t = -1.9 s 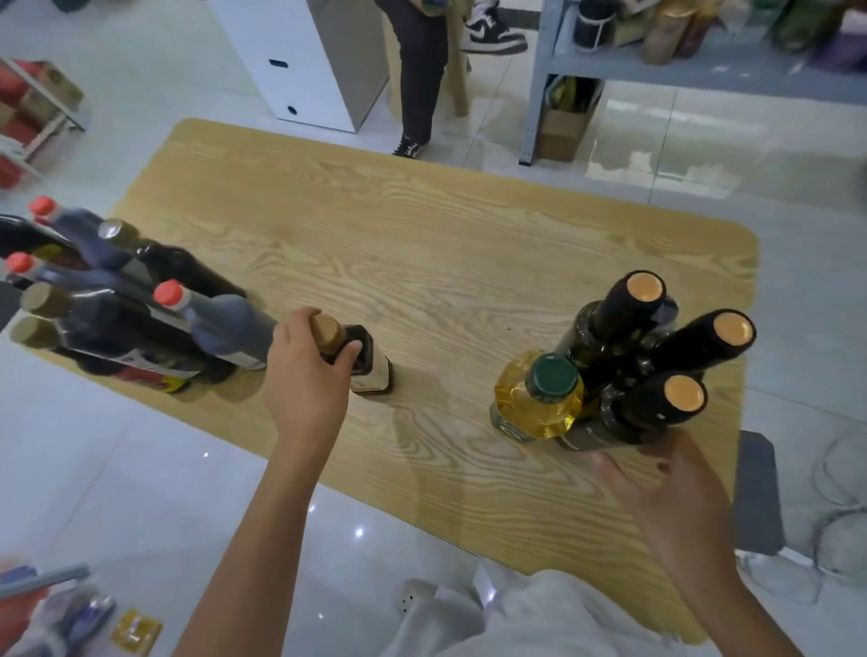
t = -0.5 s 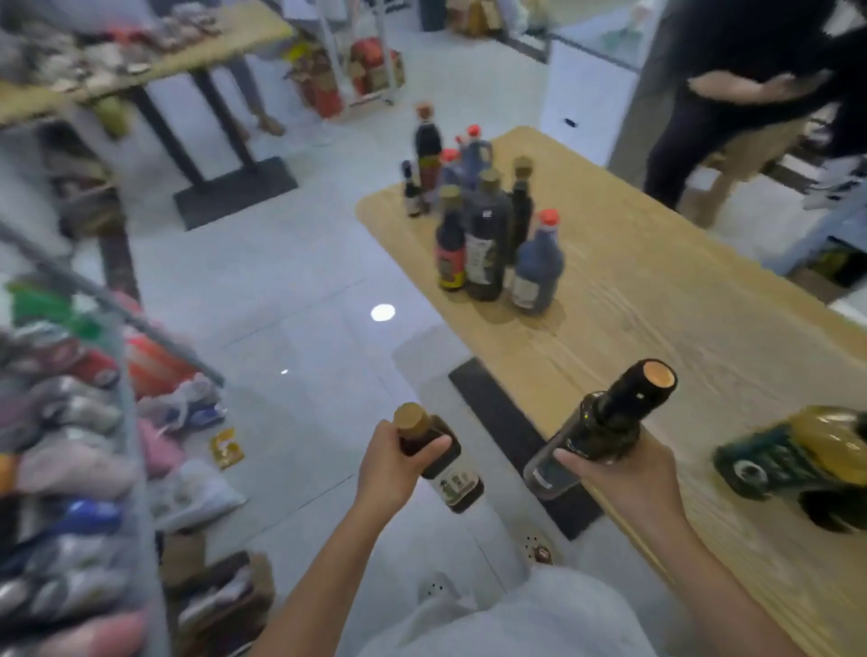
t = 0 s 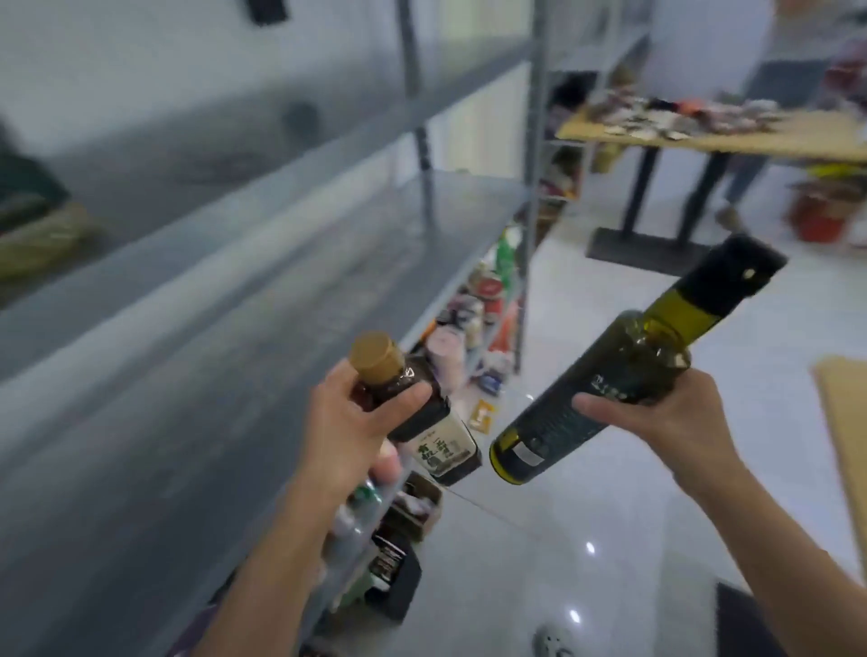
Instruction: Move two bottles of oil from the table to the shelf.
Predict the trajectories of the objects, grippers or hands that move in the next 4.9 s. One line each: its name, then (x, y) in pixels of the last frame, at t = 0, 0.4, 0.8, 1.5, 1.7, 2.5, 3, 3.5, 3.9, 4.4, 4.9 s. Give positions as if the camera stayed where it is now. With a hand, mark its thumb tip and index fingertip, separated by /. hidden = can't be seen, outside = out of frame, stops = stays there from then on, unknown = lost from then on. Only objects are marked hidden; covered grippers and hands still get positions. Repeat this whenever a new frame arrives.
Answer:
soy sauce bottle with cream label: (423, 417) (3, 92) outside outside outside (35, 3) (51, 26) stops
tall green olive oil bottle: (616, 379) outside outside outside outside outside (171, 19) stops
left hand: (427, 389)/(409, 382) outside outside (107, 125)/outside (140, 148)/outside (187, 178)/(64, 146) (379, 395)/(345, 376) (618, 565)/(588, 528) outside outside unknown
right hand: (577, 409)/(598, 371) (258, 37)/outside outside (134, 143)/(95, 75) (158, 133)/(120, 61) (202, 162)/(193, 80) (401, 341)/(400, 312) (738, 613)/(770, 582) outside unknown

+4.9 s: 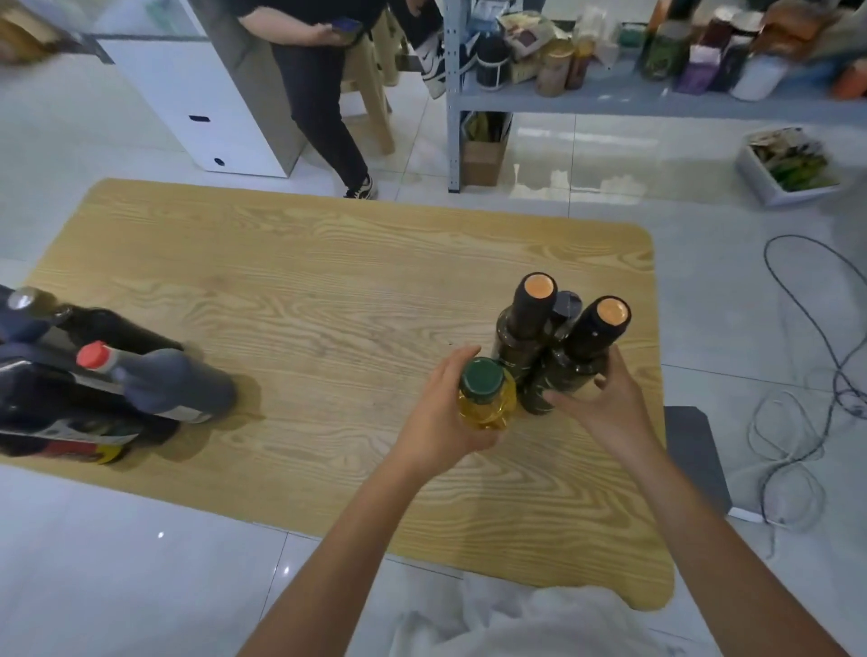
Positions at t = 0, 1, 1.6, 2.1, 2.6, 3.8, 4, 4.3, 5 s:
clear camellia oil bottle with green cap: (485, 397) (350, 540) outside hidden hidden hidden hidden hidden hidden
tall green olive oil bottle: (572, 360) (440, 508) outside hidden hidden hidden hidden hidden hidden
left hand: (505, 441)/(477, 347) (374, 564)/(319, 488) outside unknown
right hand: (540, 393)/(573, 343) (428, 543)/(444, 479) outside unknown

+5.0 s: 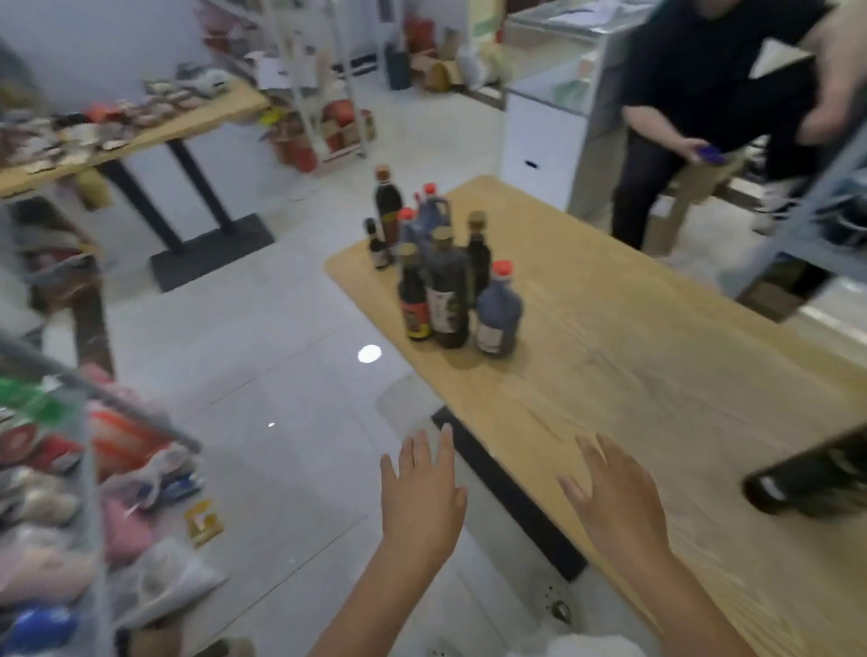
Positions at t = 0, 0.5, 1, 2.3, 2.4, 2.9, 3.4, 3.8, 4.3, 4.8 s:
tall green olive oil bottle: (806, 474) (806, 474) (820, 456) (193, 496) (22, 547) hidden hidden hidden hidden hidden
short dark bottle with black cap: outside outside outside (331, 486) (217, 516) outside hidden hidden outside outside
left hand: (463, 472)/(445, 413) (741, 502)/(733, 436) outside (217, 515)/(141, 488) (43, 591)/outside unknown
right hand: (561, 468)/(579, 431) (807, 523)/(836, 502) outside (317, 518)/(320, 461) (202, 556)/(200, 492) outside unknown

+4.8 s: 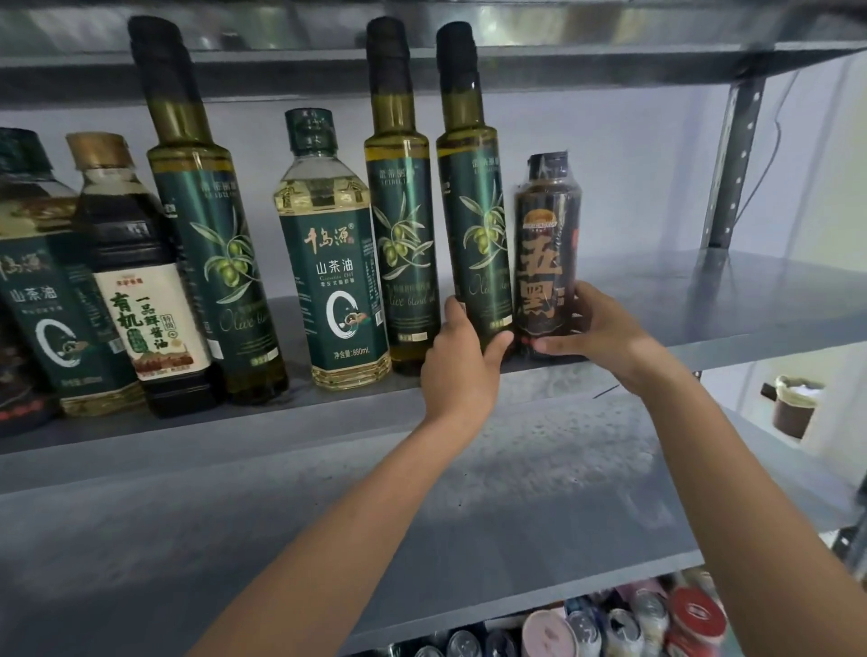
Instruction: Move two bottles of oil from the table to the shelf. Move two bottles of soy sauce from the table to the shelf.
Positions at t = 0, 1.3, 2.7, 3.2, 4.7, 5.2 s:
tall green olive oil bottle: (474, 203) (489, 263) hidden hidden hidden hidden
left hand: (502, 327)/(455, 296) outside/(521, 616) unknown
right hand: (529, 349)/(540, 297) (574, 648)/(618, 609) unknown

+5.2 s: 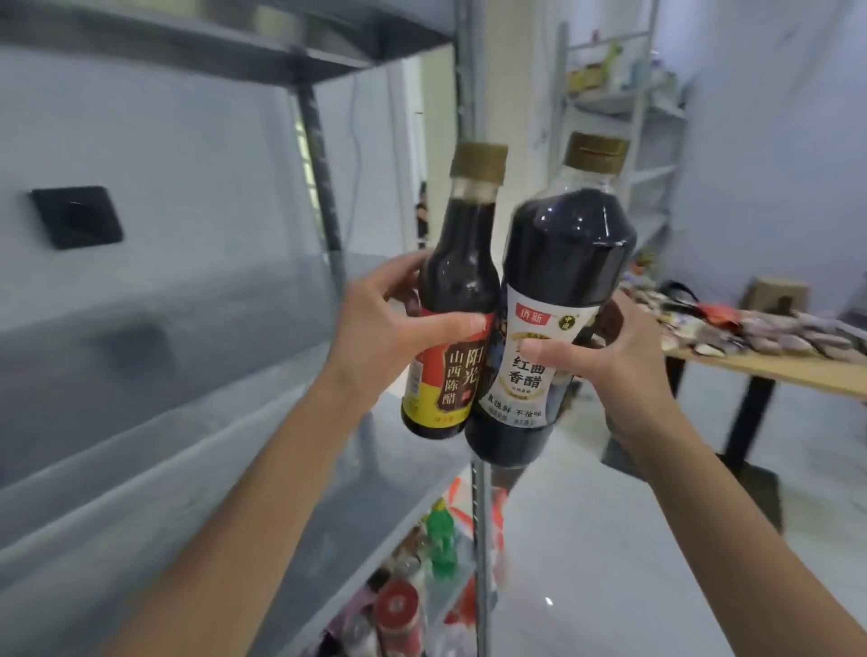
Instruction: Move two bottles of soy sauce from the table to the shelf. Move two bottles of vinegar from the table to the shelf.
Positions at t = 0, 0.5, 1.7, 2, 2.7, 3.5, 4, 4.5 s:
vinegar bottle with red and yellow label: (452, 298) (367, 189) (346, 208) (340, 216) stops
large vinegar bottle with white label: (546, 309) (418, 177) (381, 183) (380, 185) hidden hidden hidden hidden
left hand: (483, 328)/(464, 263) (377, 206)/(362, 170) (351, 298)/(341, 265) (329, 308)/(302, 310) (566, 626)/(566, 537) unknown
right hand: (522, 354)/(543, 298) (406, 200)/(413, 172) (400, 277)/(370, 240) (392, 279)/(383, 248) (676, 634)/(711, 606) unknown

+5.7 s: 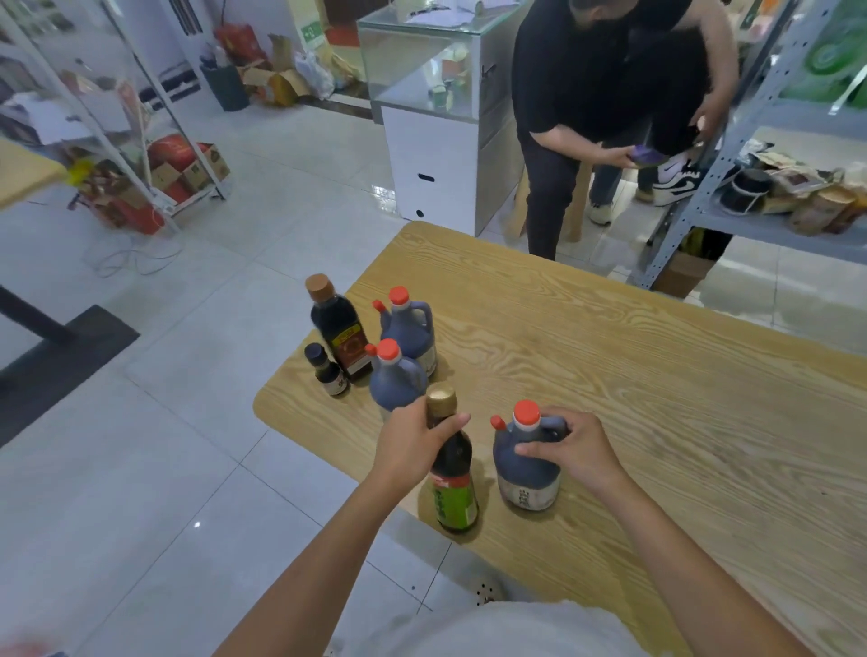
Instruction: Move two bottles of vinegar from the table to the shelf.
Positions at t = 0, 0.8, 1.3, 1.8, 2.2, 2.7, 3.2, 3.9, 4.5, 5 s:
vinegar bottle with green label: (451, 463) outside hidden hidden hidden hidden hidden hidden hidden hidden
vinegar jug with red cap: (527, 461) (19, 512) hidden hidden hidden hidden hidden hidden hidden hidden
left hand: (466, 411)/(445, 425) outside unknown
right hand: (516, 453)/(518, 421) outside unknown

